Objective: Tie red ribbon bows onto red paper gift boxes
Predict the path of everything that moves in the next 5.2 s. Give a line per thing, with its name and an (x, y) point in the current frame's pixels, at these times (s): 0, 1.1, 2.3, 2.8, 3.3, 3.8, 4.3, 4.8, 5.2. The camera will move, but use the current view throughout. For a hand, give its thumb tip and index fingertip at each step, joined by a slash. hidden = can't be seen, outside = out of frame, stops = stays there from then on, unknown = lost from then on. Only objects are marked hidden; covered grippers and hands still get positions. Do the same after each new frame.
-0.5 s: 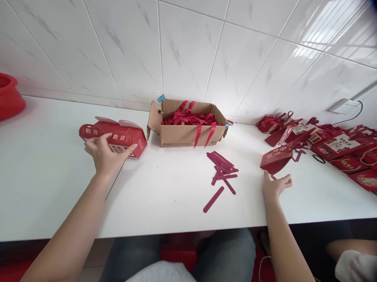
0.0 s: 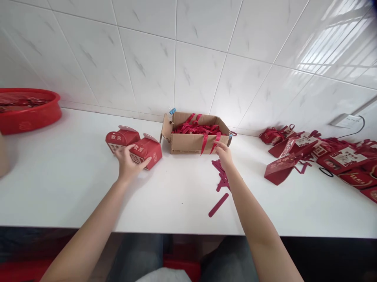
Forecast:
small red gift box with rounded flaps: (146, 153) (189, 184) (190, 191) (193, 192) stops
red satin ribbon: (216, 142) outside (232, 238) (215, 218) (211, 202) (209, 206) (210, 205) (211, 203) (211, 195)
left hand: (150, 159)/(135, 145) (182, 190)/(184, 168) (188, 185)/(193, 171) (197, 165)/(194, 169) (188, 186)/(179, 183) (177, 177)/(174, 165) (180, 178)/(177, 164) (180, 169)/(179, 175) (177, 155)/(174, 161)
right hand: (215, 148)/(211, 142) (337, 173)/(330, 178) (206, 181)/(212, 189) (211, 167)/(206, 166) (201, 165)/(201, 169) (188, 172)/(187, 177) (188, 169)/(188, 174) (184, 170)/(186, 175) (211, 170)/(209, 169)

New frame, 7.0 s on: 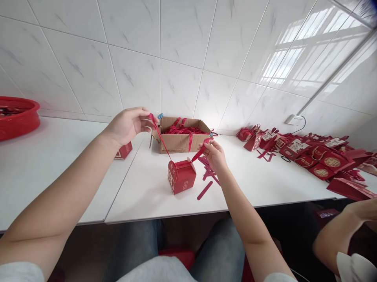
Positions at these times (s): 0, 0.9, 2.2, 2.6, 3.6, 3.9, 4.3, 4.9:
red satin ribbon: (174, 160) (185, 141) (185, 153) (188, 151) (192, 142) (195, 147) (192, 142) (191, 147)
left hand: (151, 114)/(150, 119) (189, 117)/(187, 114) (181, 124)/(176, 124) (188, 123)/(183, 121) (199, 130)/(198, 120) (196, 139)/(196, 141) (184, 137)/(185, 137) (201, 130)/(201, 134)
right hand: (205, 143)/(206, 144) (188, 132)/(187, 132) (201, 129)/(199, 131) (204, 127)/(200, 130) (198, 124)/(193, 132) (197, 127)/(193, 131) (196, 132)/(195, 141) (200, 141)/(192, 144)

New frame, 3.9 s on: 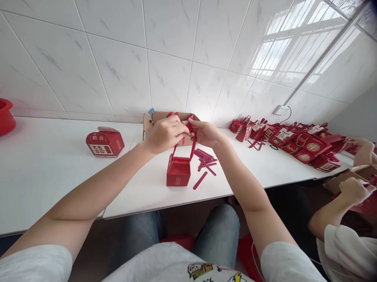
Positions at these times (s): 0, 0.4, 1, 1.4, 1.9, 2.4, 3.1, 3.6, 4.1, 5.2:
red satin ribbon: (187, 139) (184, 135) (183, 140) (185, 144) (183, 164) (182, 164) (181, 166) (181, 165) (181, 167) (188, 165)
left hand: (188, 131)/(187, 134) (175, 130)/(176, 130) (192, 122)/(192, 127) (175, 128)/(174, 131) (147, 153)/(141, 150) (177, 164)/(178, 161) (175, 162)/(172, 165) (172, 163)/(169, 167) (170, 164)/(171, 167) (188, 158)/(187, 161)
right hand: (188, 119)/(184, 124) (187, 125)/(186, 133) (191, 133)/(183, 136) (207, 150)/(200, 154) (225, 171)/(223, 168) (187, 168)/(185, 163) (186, 168)/(183, 168) (189, 165)/(187, 166) (193, 166)/(192, 169) (190, 163)/(186, 158)

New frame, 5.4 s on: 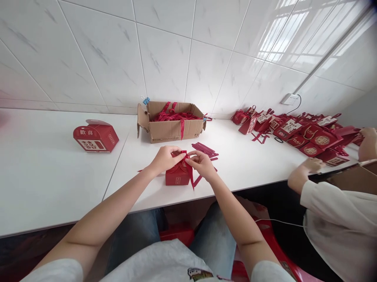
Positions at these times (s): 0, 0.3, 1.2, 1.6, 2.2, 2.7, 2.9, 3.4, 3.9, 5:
left hand: (187, 154)/(185, 158) (187, 152)/(185, 156) (173, 160)/(167, 163) (178, 153)/(179, 157) (183, 154)/(179, 153) (177, 158)/(174, 159) (179, 161)/(176, 155) (181, 164)/(178, 156) (183, 162)/(178, 155) (181, 162)/(183, 151)
right hand: (185, 161)/(186, 157) (182, 159)/(180, 158) (182, 159)/(181, 161) (182, 164)/(178, 164) (181, 159)/(182, 166) (182, 158)/(187, 155) (182, 159)/(188, 156) (181, 162)/(179, 162) (181, 164)/(179, 160) (182, 161)/(182, 163)

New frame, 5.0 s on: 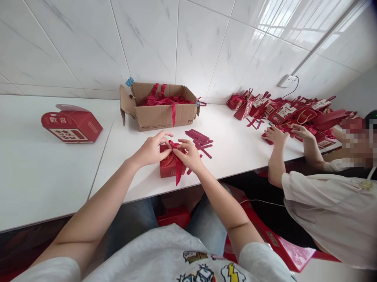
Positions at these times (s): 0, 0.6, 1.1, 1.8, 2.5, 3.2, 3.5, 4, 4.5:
left hand: (172, 150)/(174, 139) (171, 151)/(171, 152) (168, 150)/(168, 152) (164, 151)/(161, 154) (166, 153)/(169, 154) (169, 150)/(171, 148) (166, 147)/(171, 145) (167, 153)/(170, 153) (170, 158)/(166, 155)
right hand: (173, 150)/(174, 152) (172, 152)/(172, 153) (179, 158)/(178, 151) (177, 153)/(169, 152) stops

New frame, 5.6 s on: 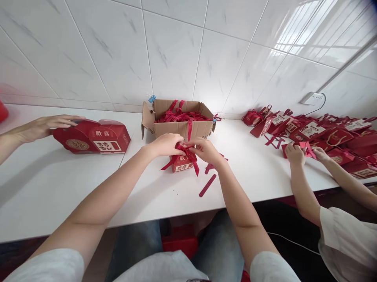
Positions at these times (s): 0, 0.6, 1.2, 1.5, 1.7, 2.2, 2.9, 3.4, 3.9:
small red gift box with rounded flaps: (183, 159) (182, 151) stops
red satin ribbon: (184, 151) (184, 142) (184, 143) (184, 144) (185, 144) (186, 144) (186, 142) stops
left hand: (187, 155)/(178, 150) (181, 140)/(180, 143) (182, 141)/(174, 145) (185, 142)/(173, 145) (184, 145)/(172, 145) (185, 144)/(173, 145) (183, 143)/(173, 146) stops
right hand: (192, 148)/(185, 146) (191, 141)/(187, 142) (190, 142)/(189, 143) (188, 141)/(185, 143) (190, 141)/(188, 143) (190, 147)/(193, 146) (186, 139)/(187, 134) (189, 142)/(183, 141) (191, 144)/(182, 144)

